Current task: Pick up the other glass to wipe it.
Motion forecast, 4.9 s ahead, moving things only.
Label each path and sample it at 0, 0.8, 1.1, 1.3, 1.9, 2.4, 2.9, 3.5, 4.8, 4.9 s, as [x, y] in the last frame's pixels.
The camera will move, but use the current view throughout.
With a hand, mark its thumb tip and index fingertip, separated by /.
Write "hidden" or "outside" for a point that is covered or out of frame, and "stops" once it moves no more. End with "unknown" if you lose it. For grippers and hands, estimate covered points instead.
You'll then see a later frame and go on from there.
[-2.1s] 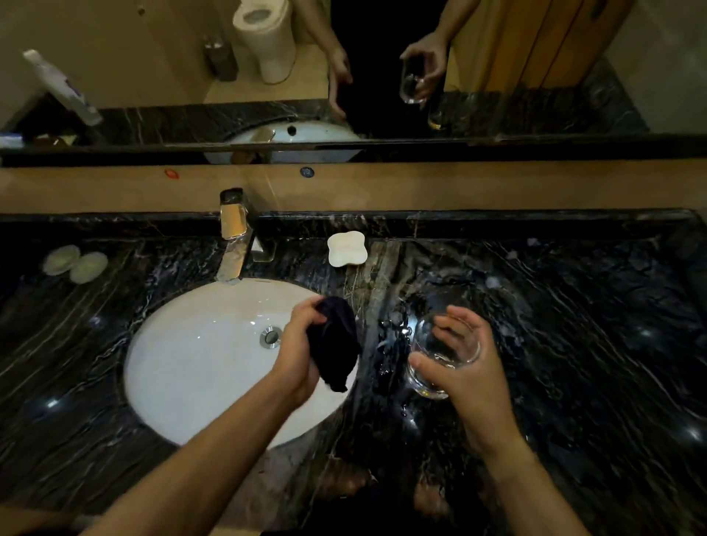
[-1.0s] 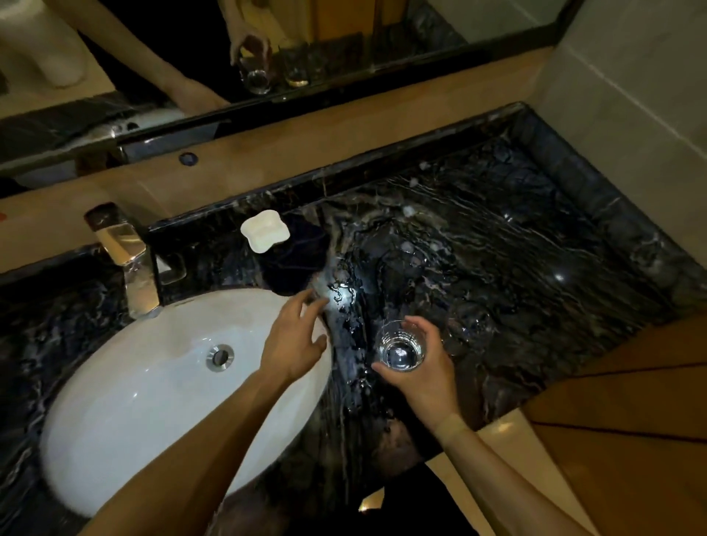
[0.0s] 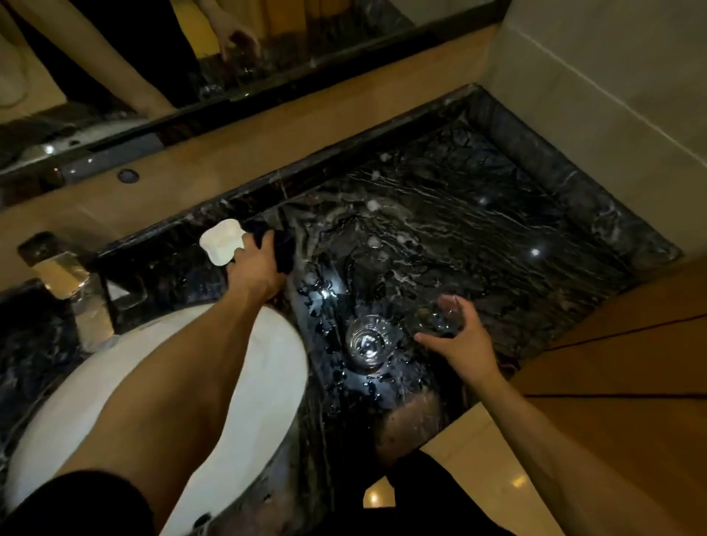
dark navy cloth: [274, 254] [291, 291] [363, 307] [367, 324] [357, 352] [358, 357] [344, 297] [373, 345] [369, 306] [359, 305]
clear drinking glass: [441, 320] [410, 299] [401, 311] [406, 322] [388, 340] [385, 363] [359, 294] [381, 342] [373, 294] [364, 295]
left hand: [284, 275]/[267, 233] [279, 293]/[268, 253] [392, 367]/[371, 292] [411, 387]/[378, 303] [418, 403]/[383, 346] [413, 422]/[394, 344] [359, 298]/[362, 285] [346, 370]/[385, 326] [412, 354]/[383, 254] [397, 331]/[370, 259]
right hand: [413, 336]/[439, 298] [395, 340]/[400, 266] [378, 361]/[360, 272] [391, 378]/[355, 285] [376, 400]/[333, 308] [377, 414]/[336, 348] [358, 306]/[348, 261] [343, 301]/[346, 325] [380, 244]/[359, 252] [376, 248]/[354, 250]

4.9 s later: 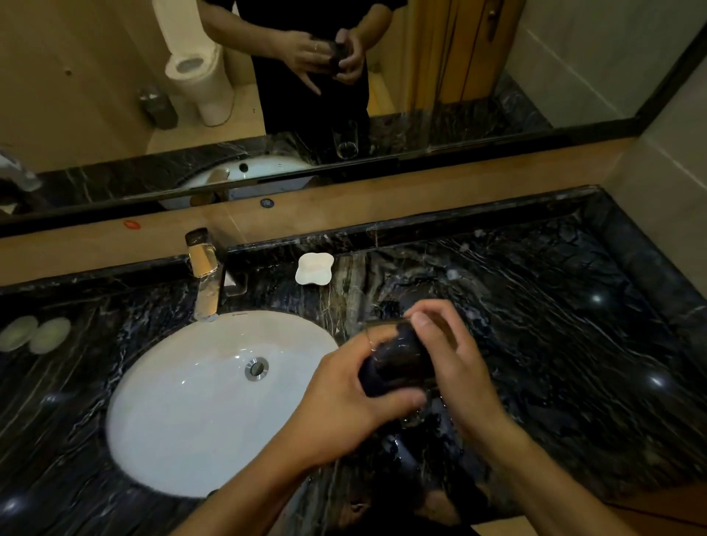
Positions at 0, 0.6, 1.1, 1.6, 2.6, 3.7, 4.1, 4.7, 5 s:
dark navy cloth: [393, 362] [404, 376] [378, 342] [390, 382] [355, 364] [385, 404] [355, 361] [350, 358] [374, 367]
clear drinking glass: [400, 356] [410, 379] [400, 338] [403, 379] [377, 343] [395, 400] [372, 354] [366, 351] [380, 361]
left hand: [420, 398]/[416, 327] [392, 406]/[425, 372] [418, 361]/[410, 320] [376, 405]/[413, 369] [388, 366]/[386, 328] [359, 433]/[406, 382] [383, 375]/[383, 339] [367, 369]/[371, 334] [387, 395]/[393, 338]
right hand: [420, 321]/[405, 315] [393, 325]/[393, 361] [419, 317]/[402, 299] [397, 320]/[369, 354] [394, 332]/[387, 299] [370, 353]/[358, 372] [393, 333]/[380, 319] [381, 343]/[377, 316] [396, 319]/[378, 327]

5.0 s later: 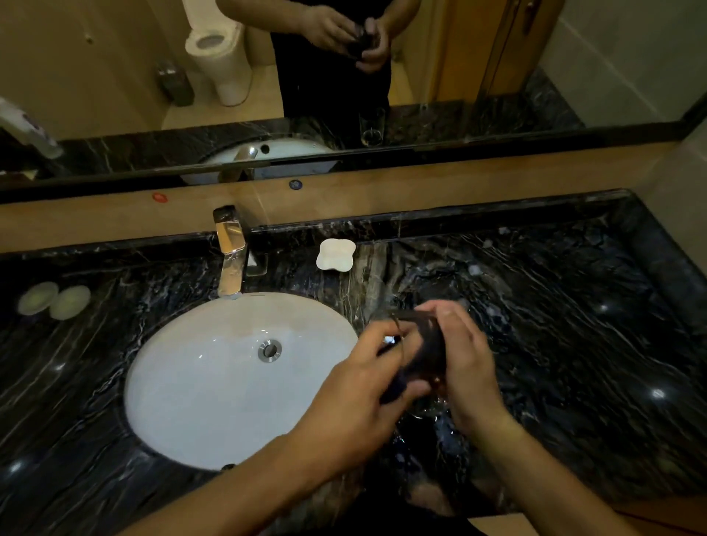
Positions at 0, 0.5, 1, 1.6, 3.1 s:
dark navy cloth: [413, 354] [384, 363] [392, 354] [406, 376] [382, 354]
clear drinking glass: [418, 348] [407, 338] [405, 346] [416, 368] [395, 357]
left hand: [427, 381]/[434, 326] [398, 328]/[413, 318] [398, 358]/[408, 332] [410, 396]/[419, 355] [409, 359]/[400, 335]
right hand: [438, 308]/[416, 314] [404, 337]/[416, 304] [411, 309]/[391, 322] [403, 323]/[382, 360] [389, 387]/[383, 304]

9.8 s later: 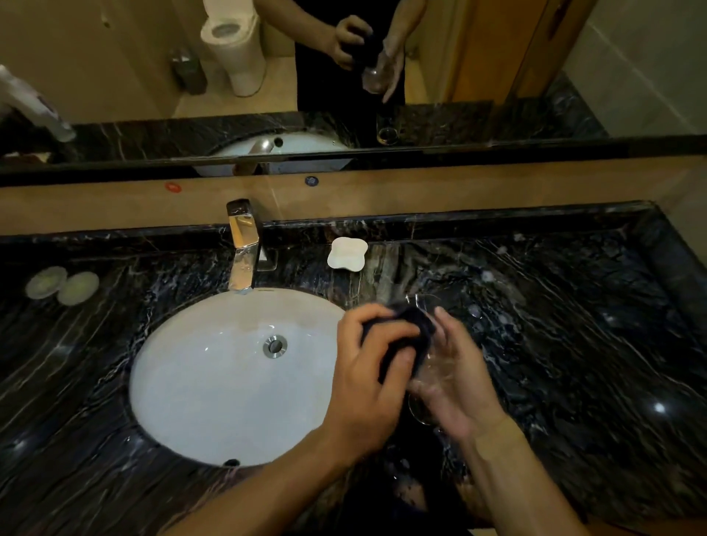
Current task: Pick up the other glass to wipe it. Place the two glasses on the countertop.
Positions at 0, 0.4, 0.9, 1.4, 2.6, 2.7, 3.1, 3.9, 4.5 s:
dark navy cloth: [398, 340] [376, 321] [401, 356] [403, 373] [368, 339] [380, 365] [361, 324] [357, 407] [332, 256]
clear drinking glass: [422, 345] [410, 354] [430, 355] [427, 345] [415, 342] [422, 339] [399, 355] [386, 352] [449, 350]
left hand: [405, 343]/[412, 324] [383, 321]/[389, 304] [405, 359]/[411, 340] [412, 377]/[419, 357] [385, 336]/[387, 315] [396, 362]/[404, 342] [368, 299]/[373, 285] [368, 349]/[402, 339] [334, 276]/[342, 256]
right hand: [432, 312]/[397, 312] [419, 325]/[394, 324] [431, 307]/[392, 318] [429, 313]/[407, 316] [417, 304]/[398, 306] [432, 307]/[403, 304] [388, 337]/[402, 296] [356, 375]/[395, 300] [422, 356]/[479, 297]

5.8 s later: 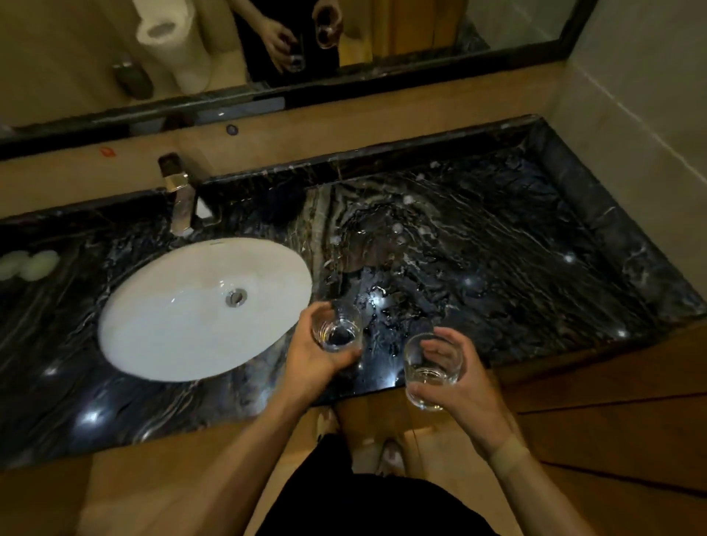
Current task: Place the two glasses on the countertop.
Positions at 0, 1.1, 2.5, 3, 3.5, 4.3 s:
clear drinking glass: [337, 328] outside outside outside outside outside
clear drinking glass: [432, 370] outside outside outside outside outside
left hand: [362, 351]/[333, 307] outside outside outside outside outside
right hand: [407, 393]/[430, 334] outside outside outside outside outside/[2, 227]

